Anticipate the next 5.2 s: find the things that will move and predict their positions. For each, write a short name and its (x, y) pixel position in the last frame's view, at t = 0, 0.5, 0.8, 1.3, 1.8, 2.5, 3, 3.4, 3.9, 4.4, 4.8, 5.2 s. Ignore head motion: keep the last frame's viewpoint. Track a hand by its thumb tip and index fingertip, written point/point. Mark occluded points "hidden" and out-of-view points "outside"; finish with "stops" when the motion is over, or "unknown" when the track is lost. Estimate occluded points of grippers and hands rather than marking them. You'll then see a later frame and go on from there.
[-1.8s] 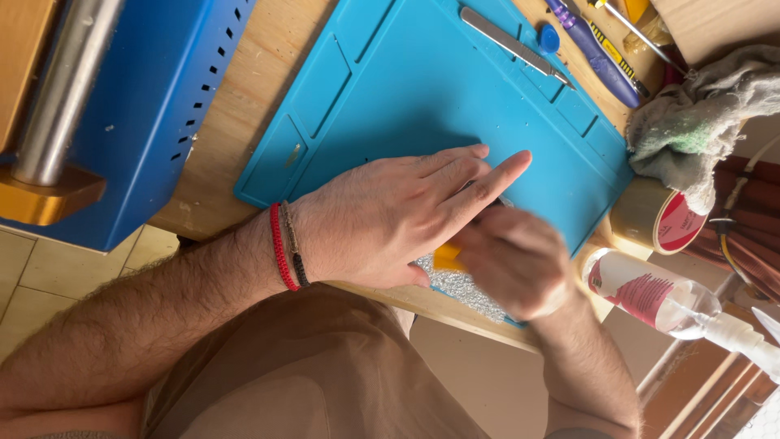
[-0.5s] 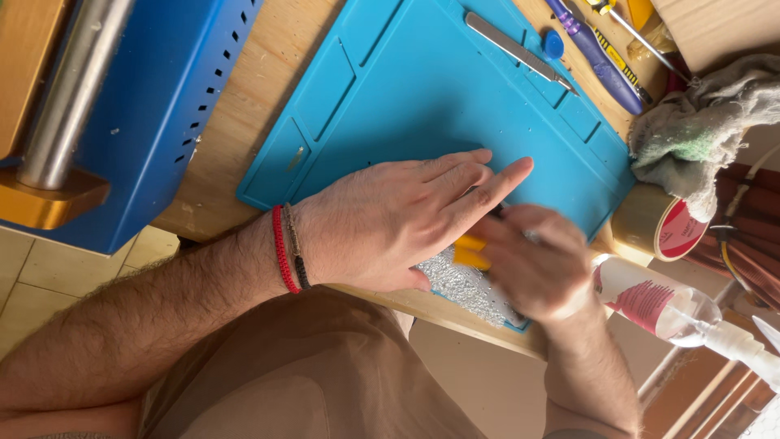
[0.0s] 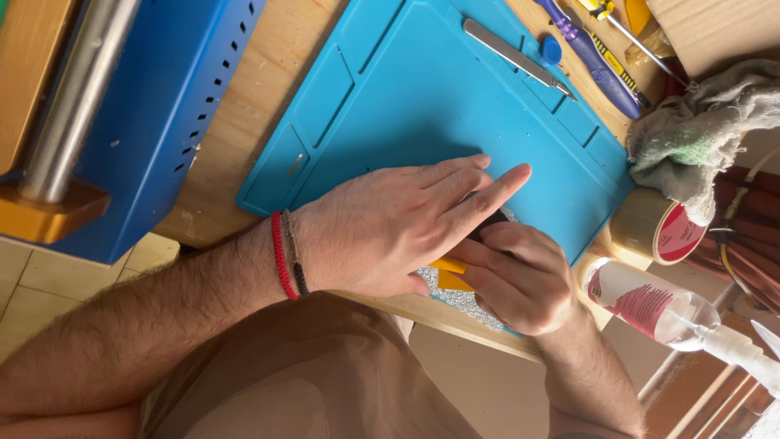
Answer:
black phone screen panel: (469, 240) (471, 245) (492, 213) (474, 173) (471, 176) (470, 167) (471, 166) (469, 167) (468, 175) (476, 182) (531, 163) (503, 138)
bubble wrap sheet: (458, 256) (465, 256) (488, 220) (469, 192) (472, 190) (478, 186) stops
folded yellow plastic card: (453, 274) (536, 206) (566, 234) (579, 227) (569, 270) (512, 278) (512, 277) (501, 279) (638, 208) (645, 187) (638, 204) (638, 138)
left hand: (419, 294)/(519, 177) (420, 303)/(516, 169) (457, 295)/(475, 155) (455, 356)/(492, 278) (457, 258)/(591, 169) (467, 244)/(599, 169) (469, 238)/(600, 171) (468, 224)/(594, 169) (469, 232)/(595, 180) (505, 210)/(615, 219) (600, 208)/(656, 159) (574, 175)/(626, 110)
right hand: (487, 268)/(493, 252) (553, 212)/(529, 200) (548, 228)/(548, 227) (546, 228)/(547, 229) (569, 245)/(546, 254) (531, 266)/(501, 267) (537, 271)/(509, 271) (525, 270)/(504, 270) (599, 217)/(609, 206) (559, 188)/(615, 191) (563, 205)/(607, 182) (599, 184)/(639, 173)

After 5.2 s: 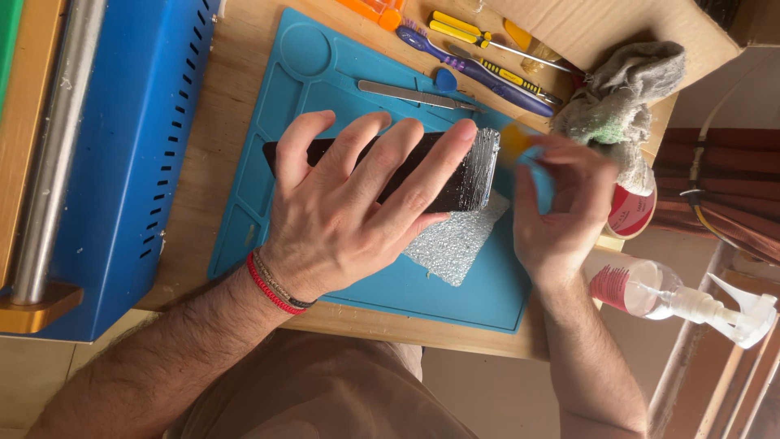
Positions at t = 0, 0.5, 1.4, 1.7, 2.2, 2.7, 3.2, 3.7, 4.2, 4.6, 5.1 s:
black phone screen panel: (388, 172) (398, 177) (403, 184) (402, 186) (400, 192) stops
folded yellow plastic card: (514, 141) (481, 122) stops
left hand: (465, 185)/(463, 130) (478, 201)/(470, 136) (471, 180)/(497, 153) (465, 175)/(493, 150) (465, 168)/(488, 144) (458, 164)/(486, 143) (448, 172)/(493, 148) (446, 163)/(492, 144) (480, 177)/(502, 155) (438, 175)/(506, 161) (452, 168)/(496, 149)
right hand: (519, 183)/(541, 166) (506, 187)/(494, 180) (485, 222)/(476, 241) (490, 225)/(491, 244) (492, 214)/(466, 233) (490, 216)/(464, 230) (489, 209)/(466, 232) (484, 220)/(466, 232) (471, 241)/(472, 247) (461, 243)/(459, 225) (477, 238)/(474, 222)

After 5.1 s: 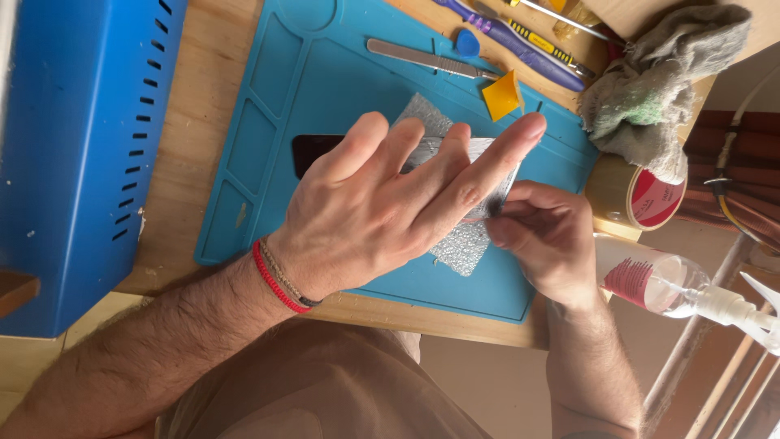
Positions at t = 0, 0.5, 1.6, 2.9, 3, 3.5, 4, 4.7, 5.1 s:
black phone screen panel: (408, 177) (413, 183) (415, 202) stops
gray stained rag: (651, 95) (651, 95) (651, 95) (651, 95) (651, 95) (610, 286) outside (447, 368) (476, 368)
left hand: (473, 149)/(530, 129) (485, 157)/(527, 137) (466, 206)/(540, 189) (481, 306)/(508, 136) (465, 295)/(480, 132) outside outside (468, 397)/(430, 373) (475, 386)/(447, 383)
right hand: (491, 225)/(488, 208) (516, 221)/(531, 158) (497, 206)/(498, 225) (645, 90)/(730, 46) (640, 62)/(749, 36) unknown

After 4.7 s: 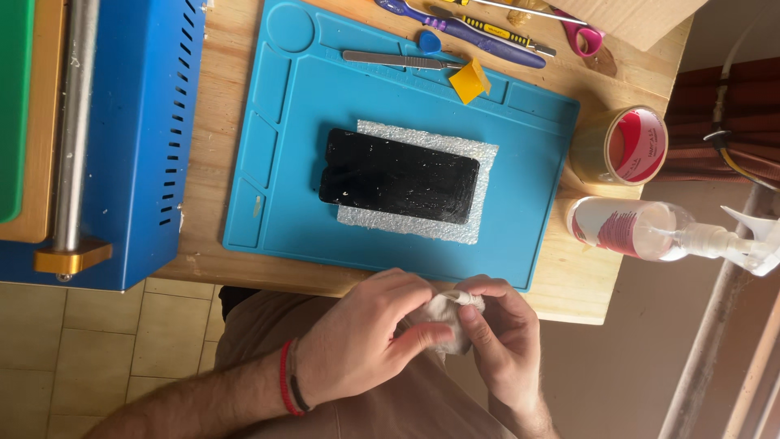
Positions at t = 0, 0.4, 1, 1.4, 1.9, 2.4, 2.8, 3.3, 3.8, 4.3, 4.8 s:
gray stained rag: (446, 321) (469, 314) (460, 315) (433, 300) (448, 297) (464, 235) (468, 218) (467, 179) (476, 222) (476, 190) (474, 196)
left hand: (457, 333)/(427, 322) (467, 328)/(443, 328) (449, 295)/(449, 320) (406, 293)/(412, 297) (436, 275)/(411, 283) (434, 206)/(458, 114) (444, 190)/(440, 124) (432, 179)/(437, 125) (446, 173)/(451, 136) (439, 168)/(452, 123) (448, 161)/(454, 125)
right hand: (468, 308)/(464, 298) (481, 342)/(457, 280) (474, 356)/(505, 304) (417, 315)/(431, 320) (457, 329)/(448, 327) (481, 263)/(464, 230) (489, 243)/(463, 209) (485, 214)/(463, 178) (493, 236)/(474, 216) (490, 215)/(475, 183) (486, 212)/(471, 190)

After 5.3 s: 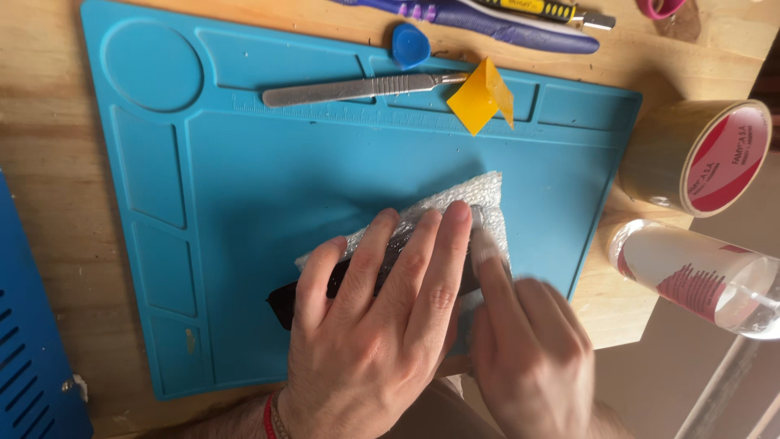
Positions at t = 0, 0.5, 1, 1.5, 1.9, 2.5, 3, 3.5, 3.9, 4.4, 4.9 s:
gray stained rag: (485, 250) (484, 236) (485, 264) (482, 272) (481, 299) (481, 289) (475, 277) (473, 238) (447, 231) (446, 288) (440, 234)
left hand: (452, 265)/(461, 208) (450, 265)/(459, 206) (448, 268)/(457, 205) (442, 271)/(453, 206) (442, 268)/(452, 205) (442, 271)/(451, 204) (431, 278)/(442, 208) (432, 289)/(443, 213) (401, 293)/(411, 216) (399, 298)/(404, 222) (388, 326)/(387, 240)
right hand: (508, 281)/(479, 238) (506, 276)/(470, 229) (516, 291)/(476, 248) (516, 298)/(471, 245) (511, 311)/(471, 273) (507, 313)/(469, 283) (502, 313)/(461, 266) (501, 289)/(455, 241) (477, 301)/(444, 262) (476, 321)/(433, 272) (463, 288)/(429, 237)

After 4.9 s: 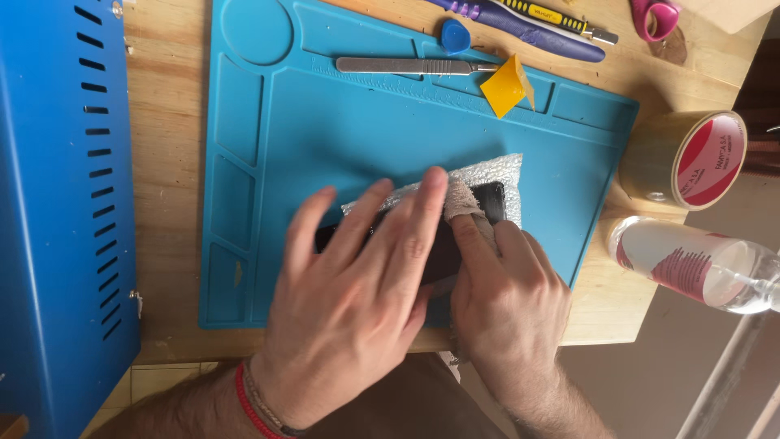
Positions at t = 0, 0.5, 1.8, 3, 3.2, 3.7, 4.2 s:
black phone screen panel: (412, 235) (402, 240) (400, 236) (397, 240) (399, 238) (395, 243) (391, 236)
gray stained rag: (464, 205) (457, 300) (450, 269) (454, 297) (440, 233) (434, 299) (424, 272)
left hand: (417, 275)/(437, 176) (413, 267)/(413, 172) (392, 241)/(411, 174) (387, 269)/(415, 205) (379, 273)/(403, 189) (370, 266)/(389, 176) (365, 244)/(389, 172)
right hand: (482, 255)/(455, 207) (490, 312)/(447, 263) (488, 298)/(437, 262) (503, 342)/(439, 278) (474, 297)/(428, 243) (471, 309)/(420, 265) (444, 290)/(418, 279)

